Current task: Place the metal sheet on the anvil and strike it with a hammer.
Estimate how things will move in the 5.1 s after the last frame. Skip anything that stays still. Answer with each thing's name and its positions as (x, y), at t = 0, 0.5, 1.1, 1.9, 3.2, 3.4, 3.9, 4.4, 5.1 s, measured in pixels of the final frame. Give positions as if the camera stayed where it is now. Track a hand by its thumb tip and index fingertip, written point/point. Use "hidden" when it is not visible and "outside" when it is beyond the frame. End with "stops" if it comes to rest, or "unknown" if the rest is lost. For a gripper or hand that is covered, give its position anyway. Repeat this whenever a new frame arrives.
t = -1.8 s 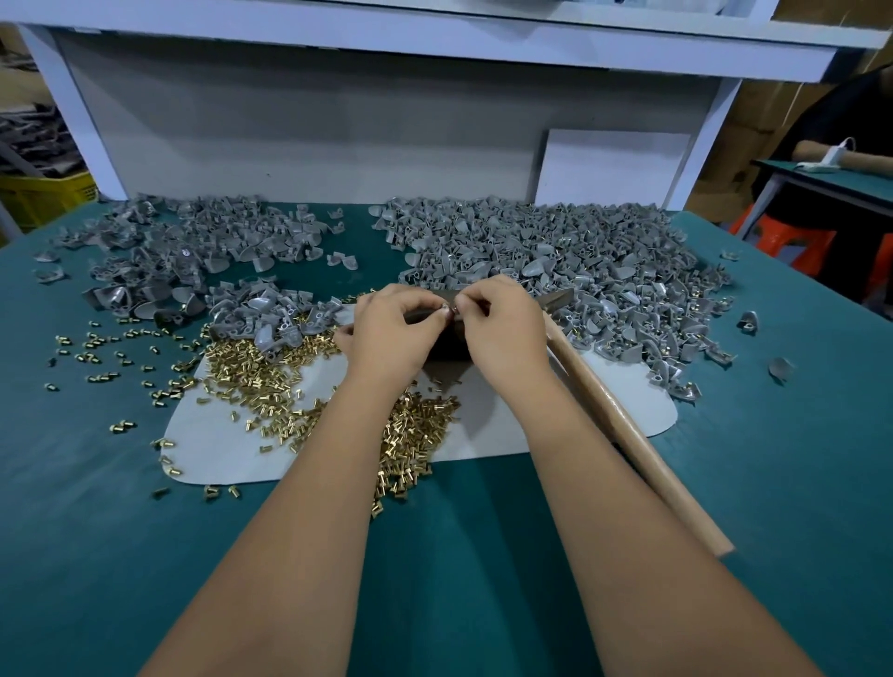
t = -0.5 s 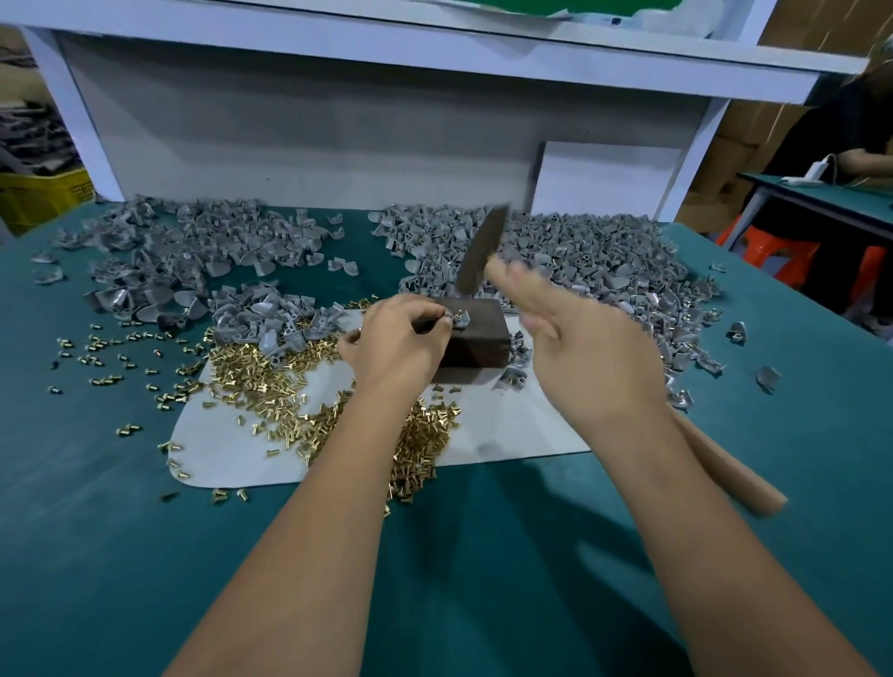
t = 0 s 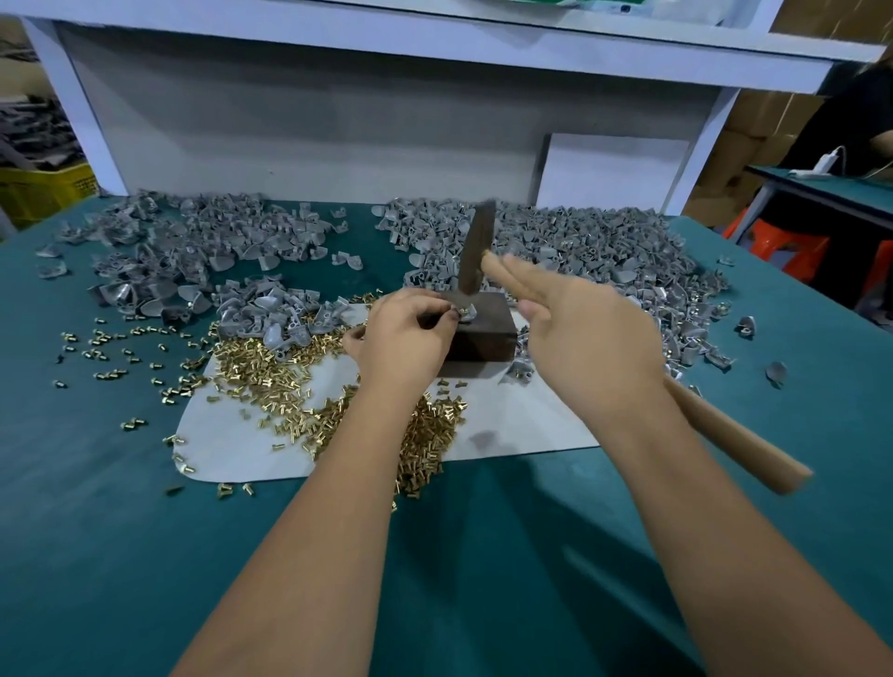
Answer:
wooden-handled hammer: (625, 363) (609, 347) (625, 387) (628, 417) (637, 394) (641, 364) (637, 369) (627, 370) (627, 408)
right hand: (527, 295)/(508, 241) (533, 284)/(514, 216) (575, 321)/(563, 305) (459, 295)/(462, 300) (582, 352)/(598, 344) (585, 316)/(586, 287) (553, 319)/(528, 243) (569, 316)/(552, 243) (572, 338)/(577, 335)

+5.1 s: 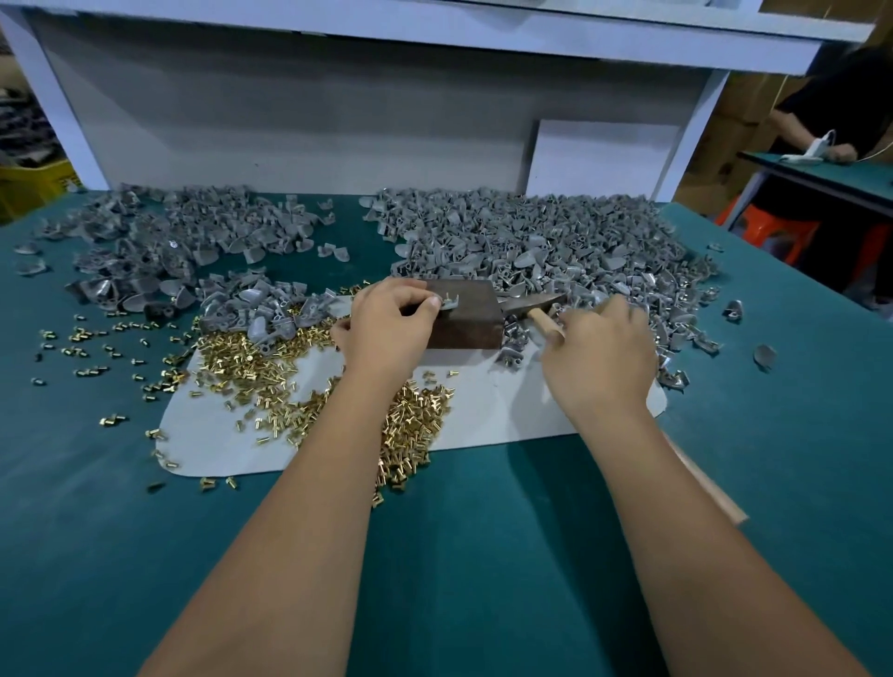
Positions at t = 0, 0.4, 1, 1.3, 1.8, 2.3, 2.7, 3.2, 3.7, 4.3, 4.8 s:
small grey metal piece: hidden hidden hidden hidden hidden hidden (361, 262) (434, 292) (434, 301) stops
small brass rivet: hidden hidden hidden hidden hidden hidden (386, 348) (454, 298) (446, 299) hidden hidden
left hand: (435, 290)/(440, 297) (430, 291)/(438, 296) (419, 281)/(436, 285) (373, 263)/(395, 246) (306, 320)/(322, 295) (295, 292)/(306, 277) (365, 272)/(359, 252) (434, 276)/(423, 284) (427, 294)/(438, 281) (435, 299)/(438, 289) (438, 300)/(435, 290)
right hand: (560, 325)/(566, 322) (448, 295)/(455, 279) (506, 247)/(533, 223) (444, 279)/(450, 249) (356, 384)/(355, 361) (363, 373)/(352, 374) (393, 341)/(401, 337) (447, 296)/(440, 291) (457, 293)/(449, 283) (448, 285)/(442, 282) (438, 287)/(434, 288)

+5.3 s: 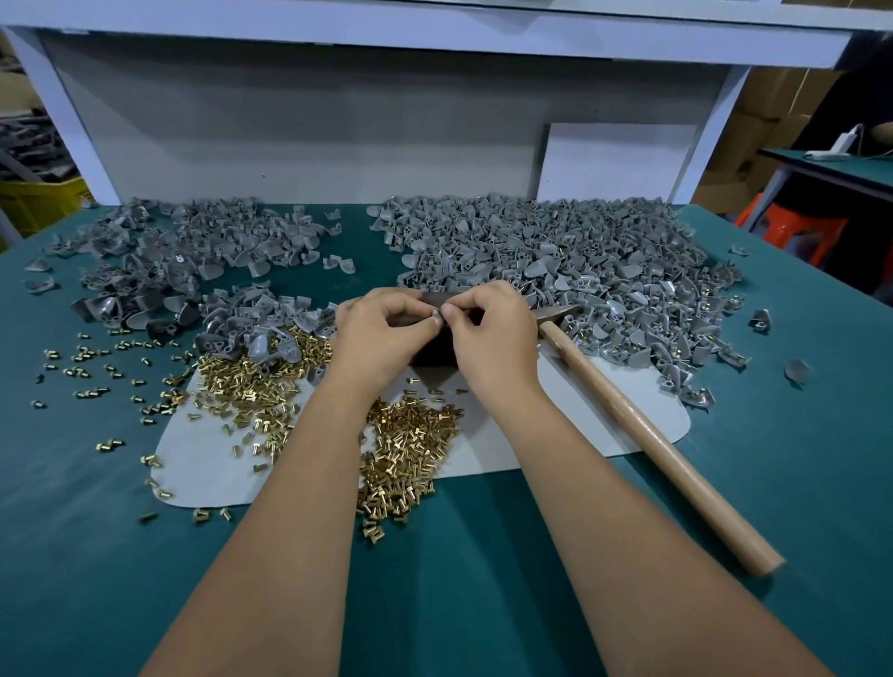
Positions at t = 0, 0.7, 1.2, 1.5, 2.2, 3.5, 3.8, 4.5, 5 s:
right hand: (443, 303)/(441, 306) (441, 302)/(437, 310) (450, 306)/(443, 311) (448, 309)/(444, 312) (449, 303)/(446, 313) (468, 298)/(450, 305) (447, 304)/(444, 313) (447, 309)/(440, 314) (577, 372)/(596, 375)

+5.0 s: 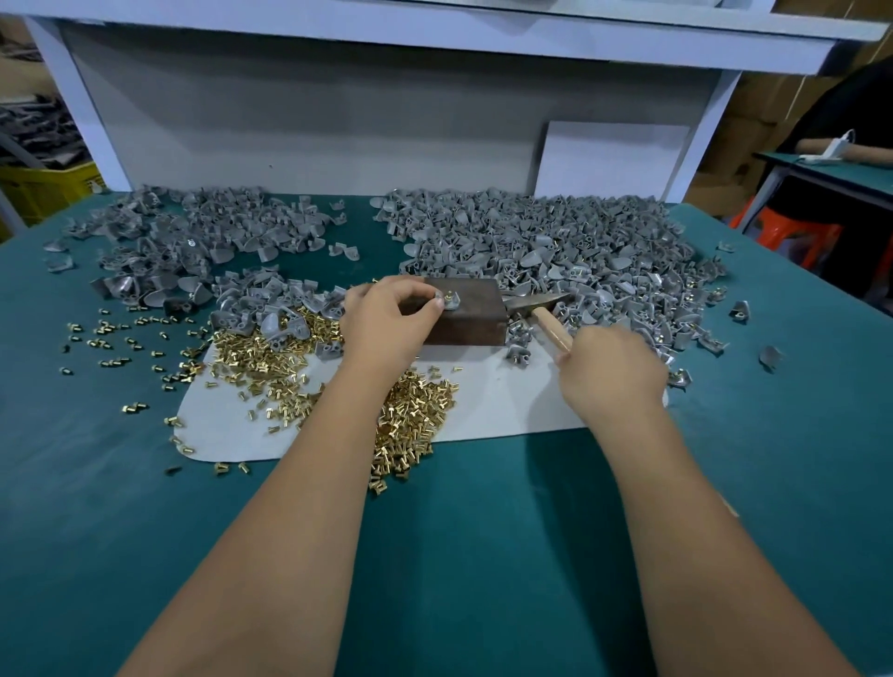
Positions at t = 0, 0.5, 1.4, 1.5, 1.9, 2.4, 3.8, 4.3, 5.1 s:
wooden-handled hammer: (611, 389) (616, 337) (579, 334) (578, 369) (570, 369) (569, 378) (613, 399) stops
right hand: (566, 353)/(585, 356) (554, 291)/(545, 259) (531, 305)/(510, 220) (523, 328)/(499, 246) (517, 343)/(496, 257) (516, 346)/(493, 257) (463, 292)/(459, 287) (447, 279)/(449, 286) (452, 284)/(452, 282)

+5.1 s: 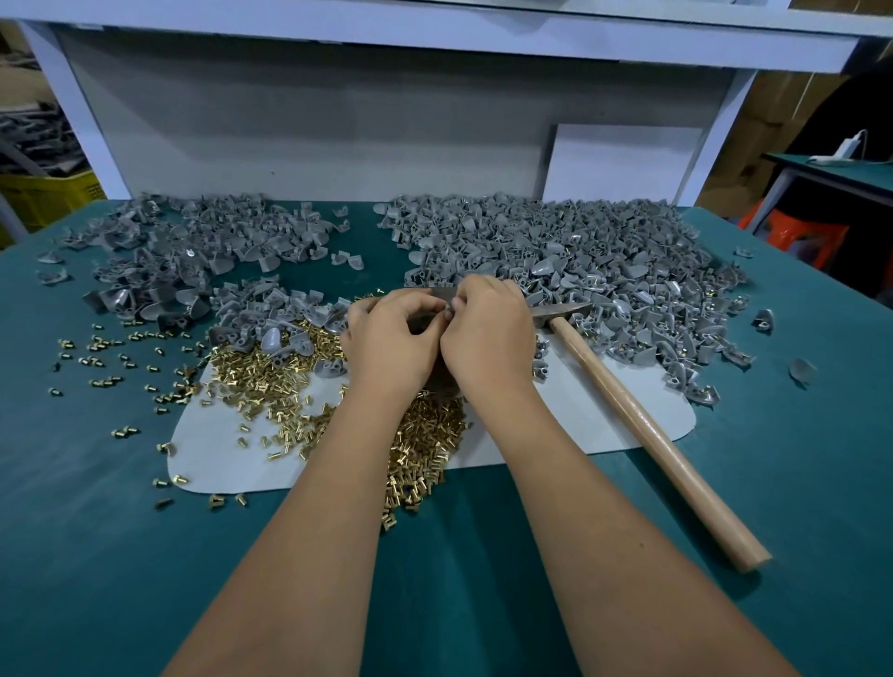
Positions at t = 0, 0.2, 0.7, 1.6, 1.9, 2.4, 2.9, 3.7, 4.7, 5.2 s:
wooden-handled hammer: (636, 419) (636, 419) (636, 419) (647, 378) (595, 378) (597, 397) (609, 375) (634, 415) (624, 428) (624, 428)
right hand: (461, 297)/(461, 294) (463, 297)/(458, 301) (466, 301)/(460, 305) (585, 326)/(593, 296) (522, 331)/(496, 243) (522, 344)/(485, 253) (548, 331)/(519, 239) (573, 352)/(569, 358) (458, 298)/(461, 290) (463, 296)/(460, 300)

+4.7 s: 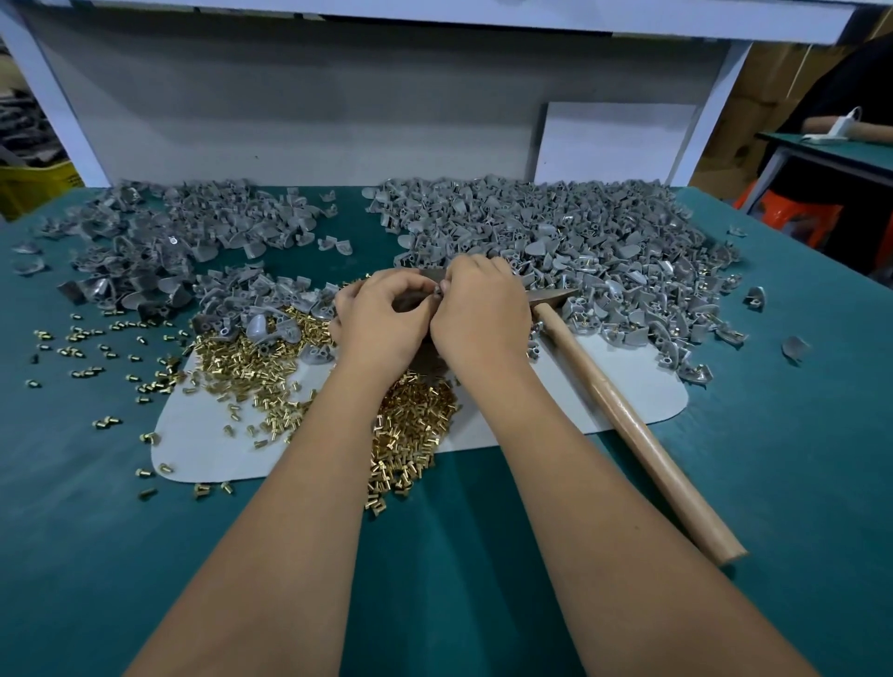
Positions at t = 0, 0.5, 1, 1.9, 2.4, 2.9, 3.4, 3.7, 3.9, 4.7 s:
wooden-handled hammer: (618, 410) (618, 410) (618, 410) (642, 368) (601, 364) (591, 348) (593, 381) (606, 330) (601, 349) (526, 320)
left hand: (435, 287)/(438, 291) (436, 289)/(440, 288) (434, 289)/(441, 291) (440, 289)/(443, 294) (443, 286)/(446, 291) (443, 287)/(444, 289) (443, 284)/(442, 290) (442, 286)/(444, 296) (442, 285)/(444, 292) (452, 294)/(449, 288)
right hand: (448, 280)/(451, 272) (453, 278)/(450, 282) (461, 272)/(450, 281) (583, 307)/(601, 285) (519, 303)/(485, 222) (522, 290)/(498, 198) (509, 312)/(476, 232) (539, 264)/(512, 169) (530, 282)/(500, 199) (454, 296)/(457, 278)

